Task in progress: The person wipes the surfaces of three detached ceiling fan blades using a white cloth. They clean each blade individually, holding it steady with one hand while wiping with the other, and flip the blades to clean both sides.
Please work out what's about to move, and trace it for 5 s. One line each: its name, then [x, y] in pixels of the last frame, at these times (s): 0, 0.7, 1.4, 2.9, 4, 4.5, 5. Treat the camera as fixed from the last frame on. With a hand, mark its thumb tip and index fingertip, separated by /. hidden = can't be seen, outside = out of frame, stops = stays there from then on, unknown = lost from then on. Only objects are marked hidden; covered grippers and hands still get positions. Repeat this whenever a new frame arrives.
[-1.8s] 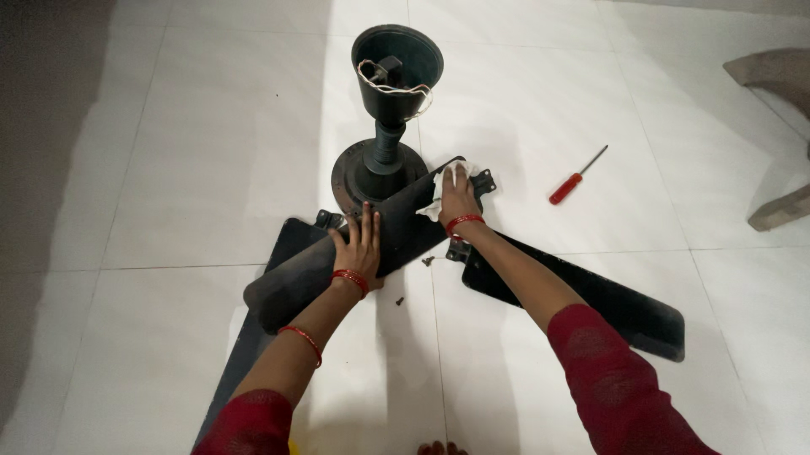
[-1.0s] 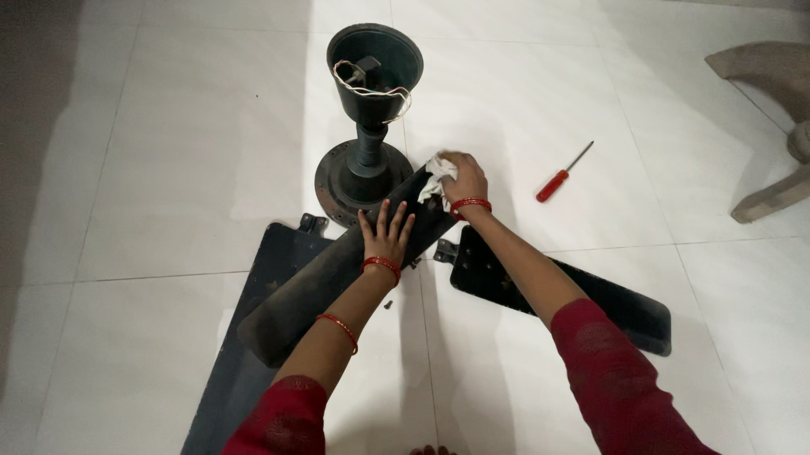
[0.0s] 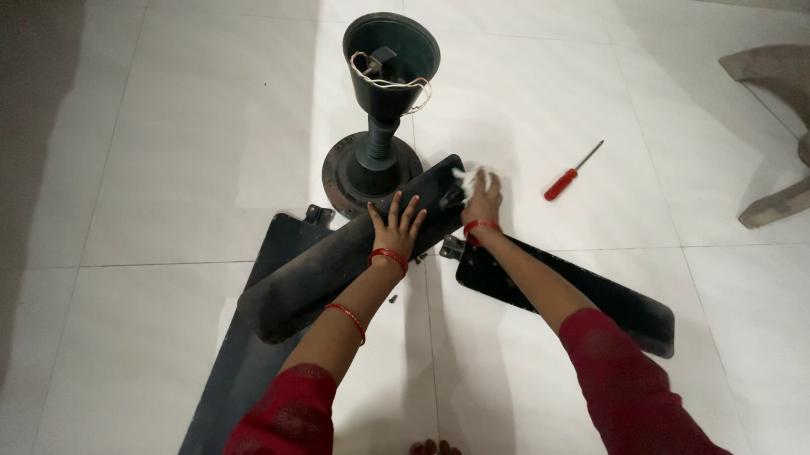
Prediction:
white cloth: [470, 182] [444, 197] [440, 198] [463, 182] [437, 213] [419, 192] [394, 206]
left hand: [399, 260]/[424, 211] [400, 255]/[421, 212] [402, 249]/[422, 209] [401, 252]/[421, 210] [389, 276]/[385, 211] [388, 289]/[373, 219] [397, 275]/[389, 213]
right hand: [477, 206]/[483, 166] [449, 214]/[450, 187] [438, 221]/[435, 189] [478, 191]/[472, 163] [428, 233]/[447, 203] [439, 214]/[431, 175] [411, 240]/[391, 210]

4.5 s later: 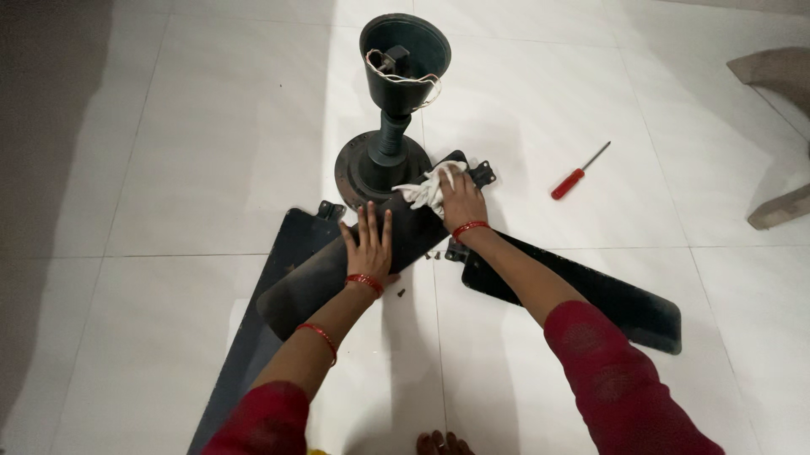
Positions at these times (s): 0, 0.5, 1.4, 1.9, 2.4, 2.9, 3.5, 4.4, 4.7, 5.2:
white cloth: [430, 187] [405, 200] [399, 200] [415, 197] [405, 196] [412, 200] [404, 210] [397, 216] [405, 209] [388, 217]
black fan blade: [367, 246] [379, 236] [395, 221] [402, 219] [419, 205] [421, 207] [428, 200] [442, 195] [446, 195] [450, 189]
left hand: [398, 281]/[385, 212] [407, 268]/[400, 206] [401, 265]/[394, 199] [386, 269]/[385, 206] [398, 271]/[400, 205] [383, 279]/[384, 211] [385, 280]/[381, 208] [395, 250]/[387, 194] [386, 269]/[371, 199] [390, 255]/[382, 193]
right hand: [449, 208]/[442, 170] [421, 233]/[403, 204] [414, 237]/[395, 204] [431, 221]/[412, 184] [419, 230]/[394, 196] [424, 226]/[412, 185] [426, 228]/[397, 202] [415, 240]/[386, 216] [427, 240]/[401, 193] [400, 239]/[384, 224]

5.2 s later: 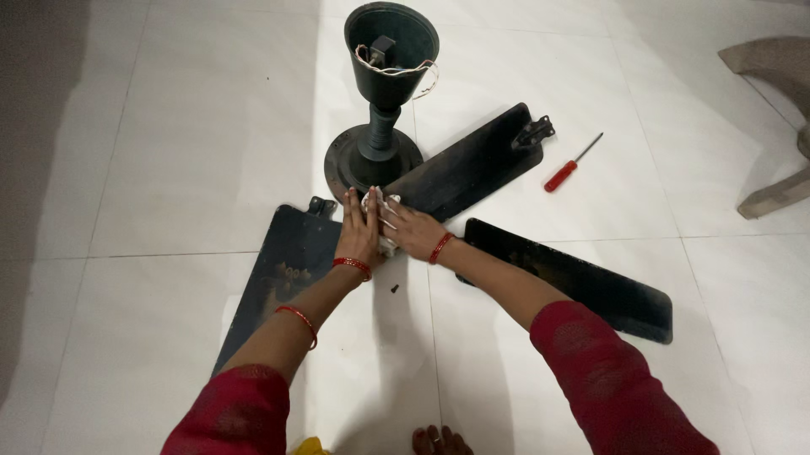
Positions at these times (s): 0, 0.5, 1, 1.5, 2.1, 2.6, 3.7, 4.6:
white cloth: [382, 212] [392, 213] [371, 225] [375, 229] [370, 247] [393, 241] [382, 253] [411, 236]
black fan blade: [444, 183] [452, 180] [453, 184] [456, 181] [453, 193] [461, 196] [458, 193] [460, 188]
left hand: [384, 251]/[375, 189] [368, 248]/[363, 233] [370, 245]/[369, 228] [370, 252]/[366, 237] [367, 261]/[368, 248] [381, 266]/[380, 253] [402, 282]/[366, 228] [406, 277]/[365, 226]
right hand: [395, 235]/[378, 220] [414, 223]/[383, 201] [389, 239]/[361, 219] [393, 254]/[358, 237] [380, 279]/[357, 248] [413, 241]/[391, 223] [404, 282]/[375, 253] [430, 265]/[413, 228]

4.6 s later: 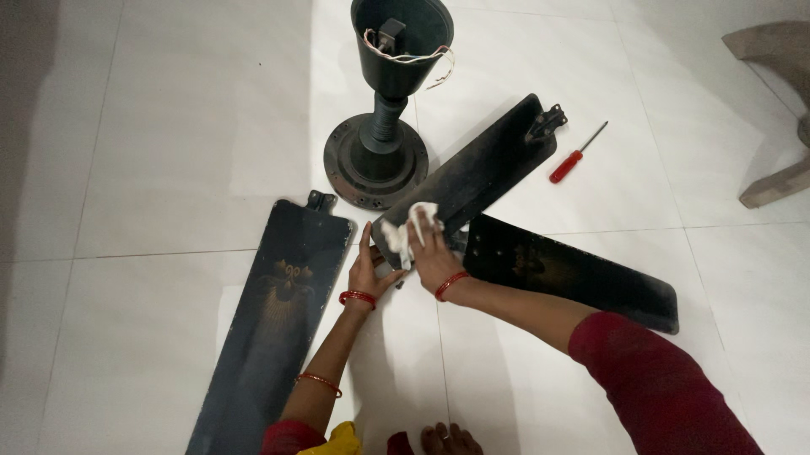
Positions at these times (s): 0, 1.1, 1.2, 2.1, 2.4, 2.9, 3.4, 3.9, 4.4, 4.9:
white cloth: [413, 231] [423, 223] [409, 229] [439, 196] [414, 229] [433, 208] [438, 201] [428, 208] [430, 197] [396, 210]
black fan blade: [463, 182] [463, 181] [463, 183] [464, 185] [445, 202] [444, 201] [437, 208] [431, 212] [404, 211] [397, 212]
left hand: [407, 273]/[366, 221] [409, 272]/[367, 222] [408, 276]/[368, 225] [411, 276]/[369, 223] [391, 295]/[347, 247] [420, 276]/[400, 216] [405, 287]/[388, 221] [416, 285]/[404, 216] [392, 276]/[379, 215] [380, 245]/[373, 201]
right hand: [432, 261]/[415, 222] [449, 244]/[436, 226] [432, 247]/[407, 220] [462, 218]/[444, 182] [432, 246]/[405, 217] [455, 225]/[435, 194] [453, 221]/[441, 182] [443, 230]/[421, 200] [450, 218]/[426, 182] [406, 233]/[386, 207]

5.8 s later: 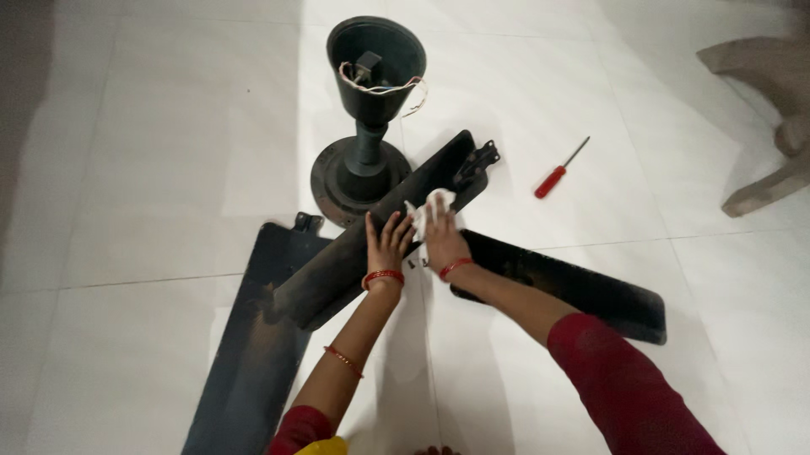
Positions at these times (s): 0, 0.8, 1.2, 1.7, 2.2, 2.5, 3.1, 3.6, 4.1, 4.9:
white cloth: [430, 211] [427, 188] [445, 149] [475, 153] [469, 177] [418, 199] [393, 196] [391, 209] [371, 229] [355, 241]
black fan blade: [381, 233] [383, 227] [384, 227] [384, 226] [384, 227] [384, 228] [384, 229] [394, 236] [408, 221] [426, 204]
left hand: [387, 266]/[414, 225] [382, 293]/[414, 222] [377, 259]/[419, 214] [376, 263]/[420, 216] [386, 256]/[419, 217] [387, 258]/[410, 229] [380, 259]/[399, 213] [377, 309]/[325, 248] [377, 290]/[333, 240] [345, 265]/[336, 249]
right hand: [433, 245]/[428, 211] [462, 215]/[431, 178] [449, 171]/[453, 132] [477, 186]/[492, 147] [460, 203]/[482, 174] [426, 238]/[425, 199] [412, 227]/[394, 200] [426, 224]/[391, 199] [405, 249]/[368, 221] [394, 255]/[352, 234]

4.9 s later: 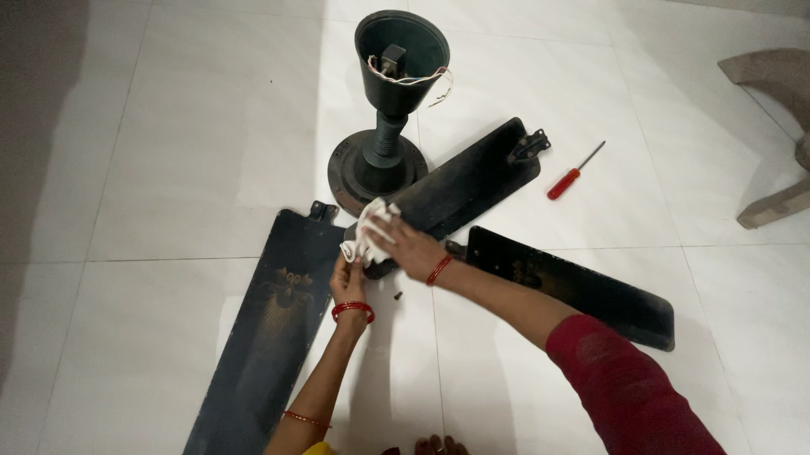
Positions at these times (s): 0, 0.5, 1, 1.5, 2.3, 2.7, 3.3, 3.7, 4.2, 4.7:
white cloth: [370, 231] [366, 240] [382, 241] [375, 248] [369, 244] [419, 197] [434, 208] [393, 222] [432, 187] [414, 203]
black fan blade: [442, 198] [442, 202] [459, 196] [457, 183] [439, 185] [437, 182] [436, 194] [437, 190] [432, 197] [429, 196]
left hand: [359, 255]/[351, 239] [350, 250]/[360, 245] [352, 241]/[366, 230] [383, 256]/[365, 237] [383, 281]/[378, 269] [388, 282]/[385, 255] [374, 285]/[363, 255] [384, 275]/[361, 257] [369, 279]/[344, 260] [408, 279]/[384, 215]
right hand: [407, 247]/[368, 224] [392, 278]/[364, 238] [398, 259]/[387, 239] [386, 248]/[380, 237] [388, 271]/[361, 244] [427, 218]/[417, 184] [462, 227]/[426, 204] [417, 241]/[381, 217] [454, 220]/[431, 172] [436, 233]/[401, 196]

